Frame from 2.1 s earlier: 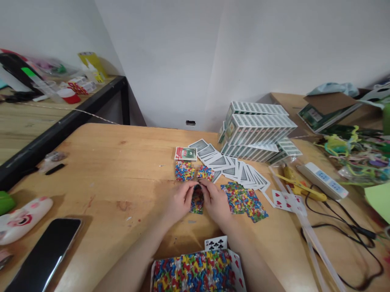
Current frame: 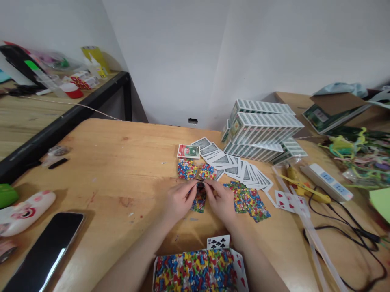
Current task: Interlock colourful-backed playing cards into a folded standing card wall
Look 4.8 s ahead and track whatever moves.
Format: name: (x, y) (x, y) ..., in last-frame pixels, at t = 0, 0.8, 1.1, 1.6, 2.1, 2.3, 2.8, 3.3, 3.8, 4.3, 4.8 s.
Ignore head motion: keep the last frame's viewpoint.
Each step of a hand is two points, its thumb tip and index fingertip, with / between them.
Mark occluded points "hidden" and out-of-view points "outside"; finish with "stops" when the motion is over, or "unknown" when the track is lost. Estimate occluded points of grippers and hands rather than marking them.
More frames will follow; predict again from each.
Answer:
left hand: (196, 188)/(200, 183) (195, 188)/(200, 182) (196, 187)/(199, 183) (200, 190)/(203, 185) (191, 182)/(195, 178) (194, 185)/(199, 183) (193, 186)/(198, 182) (194, 186)/(199, 182) (193, 184)/(196, 180) (197, 185)/(200, 177) (197, 188)/(202, 173)
right hand: (206, 186)/(202, 184) (210, 189)/(203, 182) (206, 187)/(205, 177) (210, 188)/(208, 177) (205, 192)/(202, 182) (206, 188)/(202, 184) (208, 190)/(201, 183) (208, 189)/(201, 183) (207, 190)/(200, 182) (208, 184)/(205, 184) (208, 183)/(207, 184)

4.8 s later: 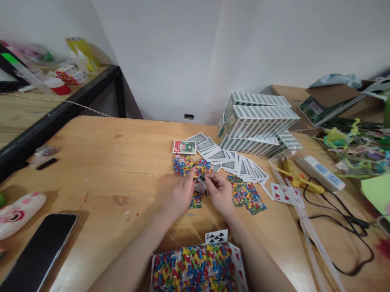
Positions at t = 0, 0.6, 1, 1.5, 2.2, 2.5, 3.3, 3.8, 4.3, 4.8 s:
colourful-backed diamonds playing card: (200, 184) (199, 183) (201, 183) (199, 183) (199, 183) (199, 184) (202, 181) (197, 184) (197, 186) (199, 192)
left hand: (193, 184)/(197, 169) (192, 183)/(197, 176) (194, 186)/(199, 180) (191, 186)/(198, 179) (192, 186)/(197, 180) (191, 186)/(197, 180) (193, 184)/(196, 173) (190, 183)/(197, 172) (189, 182)/(197, 178) (191, 187)/(200, 184)
right hand: (204, 179)/(204, 180) (206, 181)/(202, 180) (209, 181)/(203, 180) (208, 181)/(203, 181) (208, 182)/(203, 180) (208, 182)/(203, 181) (210, 179)/(207, 178) (203, 182)/(202, 178) (204, 181)/(200, 178) (200, 180)/(202, 188)

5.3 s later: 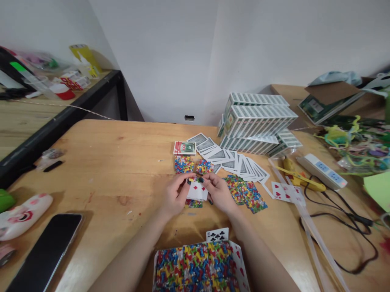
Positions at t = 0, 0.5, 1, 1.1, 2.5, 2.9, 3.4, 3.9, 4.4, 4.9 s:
colourful-backed diamonds playing card: (197, 190) (196, 187) (196, 187) (195, 187) (200, 182) (200, 182) (199, 180) (200, 188) stops
right hand: (201, 179)/(202, 183) (200, 183)/(200, 185) (201, 185)/(195, 185) (201, 186)/(196, 186) (209, 182)/(200, 179) (209, 182)/(200, 180) (207, 178)/(206, 175) (207, 178)/(202, 180) (204, 180)/(204, 182) (205, 181)/(204, 180)

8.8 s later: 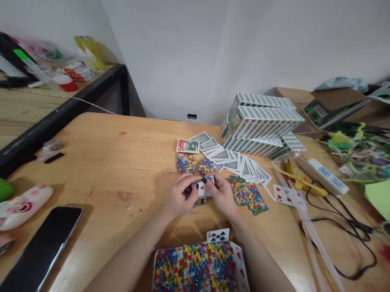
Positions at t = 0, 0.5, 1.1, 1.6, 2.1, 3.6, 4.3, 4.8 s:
colourful-backed diamonds playing card: (203, 188) (199, 190) (197, 192) (199, 186) (204, 186) (203, 184) (197, 193) (206, 177)
colourful-backed clubs playing card: hidden hidden hidden hidden hidden hidden (203, 179) (186, 164)
left hand: (196, 187)/(203, 180) (196, 181)/(198, 179) (190, 184)/(198, 179) (190, 177)/(198, 171) (197, 185)/(205, 174) (192, 177)/(196, 171) (192, 177)/(195, 170) (181, 169)/(181, 161)
right hand: (205, 181)/(205, 180) (206, 182)/(204, 182) (208, 186)/(203, 184) (211, 178)/(208, 177) (209, 177)/(202, 179) (208, 177)/(198, 180) (206, 193)/(199, 184) (215, 175)/(201, 177)

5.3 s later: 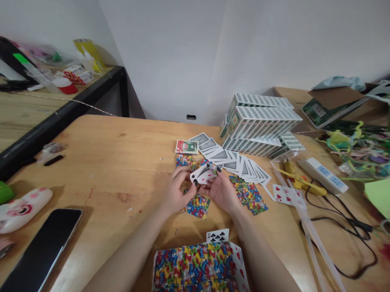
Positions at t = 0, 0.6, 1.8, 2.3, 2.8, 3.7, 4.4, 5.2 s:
colourful-backed diamonds playing card: (207, 176) (203, 183) (203, 184) (202, 184) (202, 184) (201, 186) stops
colourful-backed clubs playing card: (197, 174) (200, 181) (197, 182) (197, 182) (197, 183) (196, 183) (197, 185) (199, 186)
left hand: (193, 184)/(195, 179) (199, 197)/(201, 192) (200, 193)/(193, 195) (200, 194)/(198, 192) (196, 196)/(196, 195) (197, 196)/(197, 196) (198, 196)/(201, 195) (203, 199)/(205, 175)
right hand: (216, 171)/(204, 174) (208, 177)/(205, 176) (207, 179)/(205, 182) (205, 178)/(199, 167) (205, 178)/(198, 172) (199, 184)/(198, 172) (201, 186)/(196, 174) (202, 186)/(198, 176)

